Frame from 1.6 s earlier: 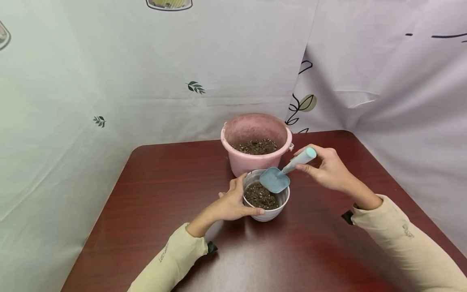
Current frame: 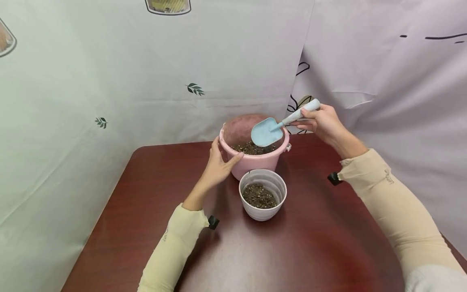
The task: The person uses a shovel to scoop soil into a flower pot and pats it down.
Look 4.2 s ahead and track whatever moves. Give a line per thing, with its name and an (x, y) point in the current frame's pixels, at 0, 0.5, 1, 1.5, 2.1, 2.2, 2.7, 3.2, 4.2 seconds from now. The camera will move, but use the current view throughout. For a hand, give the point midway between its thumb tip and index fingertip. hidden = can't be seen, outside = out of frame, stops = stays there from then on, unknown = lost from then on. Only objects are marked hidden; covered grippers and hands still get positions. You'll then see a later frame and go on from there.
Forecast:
light blue garden shovel: (285, 123) (275, 120) (270, 127) (264, 133) (261, 139) (261, 139) (260, 139) (258, 137) (263, 136)
right hand: (299, 108) (282, 110) (273, 118) (267, 124) (263, 127) (262, 127) (260, 127) (256, 127) (269, 121)

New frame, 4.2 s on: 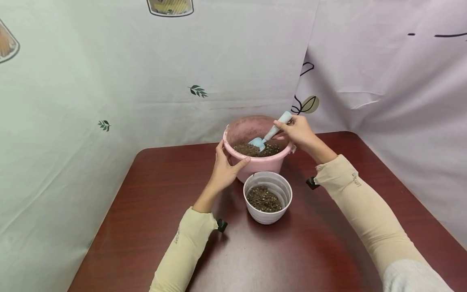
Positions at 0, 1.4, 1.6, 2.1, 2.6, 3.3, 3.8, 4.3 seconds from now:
light blue garden shovel: (267, 138) (284, 131) (288, 133) (292, 153) (291, 172) (287, 172) (289, 170) (296, 151)
left hand: (232, 148) (253, 191) (255, 194) (255, 194) (255, 194) (255, 193) (247, 184) (227, 145)
right hand: (273, 123) (299, 113) (305, 114) (309, 134) (305, 154) (296, 161) (298, 159) (314, 132)

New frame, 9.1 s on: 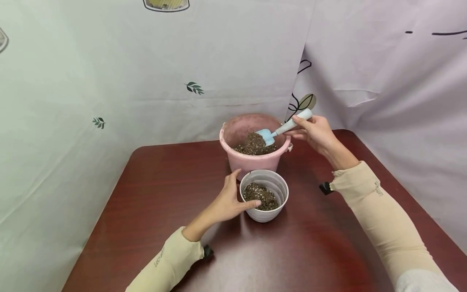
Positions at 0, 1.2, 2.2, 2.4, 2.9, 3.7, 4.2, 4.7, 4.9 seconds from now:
light blue garden shovel: (277, 132) (291, 154) (289, 170) (289, 171) (287, 170) (290, 165) (288, 160) (290, 140) (288, 128)
left hand: (246, 185) (252, 192) (252, 192) (251, 192) (251, 191) (251, 191) (251, 192) (233, 167) (226, 152)
right hand: (290, 117) (310, 140) (304, 154) (305, 155) (301, 157) (301, 155) (302, 142) (307, 120) (306, 112)

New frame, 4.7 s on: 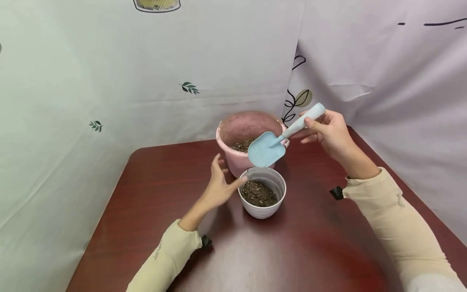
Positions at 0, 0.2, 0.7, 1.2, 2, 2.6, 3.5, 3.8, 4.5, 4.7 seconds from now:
light blue garden shovel: (284, 136) (282, 124) (269, 121) (266, 123) (264, 128) (259, 135) (255, 136) (252, 134) (255, 135) (260, 131)
left hand: (230, 166) (222, 150) (222, 145) stops
right hand: (300, 117) (299, 108) (277, 112) (267, 114) (262, 122) (257, 127) (253, 125) (250, 124) (258, 121) (267, 117)

